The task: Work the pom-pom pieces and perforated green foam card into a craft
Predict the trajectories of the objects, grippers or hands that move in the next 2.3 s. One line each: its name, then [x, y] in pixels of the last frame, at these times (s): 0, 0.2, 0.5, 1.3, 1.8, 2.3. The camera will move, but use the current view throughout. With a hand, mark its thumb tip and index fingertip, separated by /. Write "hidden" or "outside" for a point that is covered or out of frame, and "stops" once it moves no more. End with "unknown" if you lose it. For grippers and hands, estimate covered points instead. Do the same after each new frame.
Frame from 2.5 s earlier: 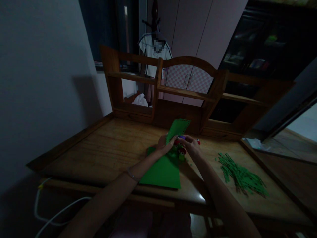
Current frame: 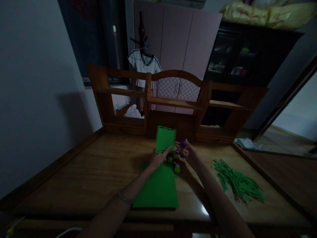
purple craft punch: [183, 144] [182, 145] [182, 144] [191, 143] [184, 144] [180, 148]
right hand: [186, 141]/[182, 143] [186, 142]/[182, 144] [187, 142]/[184, 144] [194, 140]/[191, 141] [187, 143]/[184, 141] [182, 145]/[179, 146]

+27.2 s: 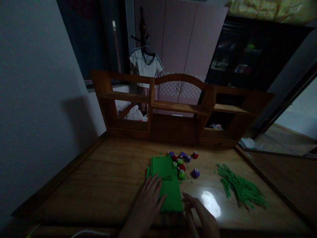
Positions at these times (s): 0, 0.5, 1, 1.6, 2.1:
perforated green foam card: [162, 169] [159, 189] stops
left hand: [165, 196]/[165, 181] [157, 226]/[163, 209] [157, 210]/[162, 209] [158, 203]/[156, 203] [157, 201]/[155, 202]
right hand: [191, 211]/[186, 197] [177, 206]/[171, 190] [169, 205]/[166, 203] [169, 200]/[169, 202] [168, 199]/[169, 200]

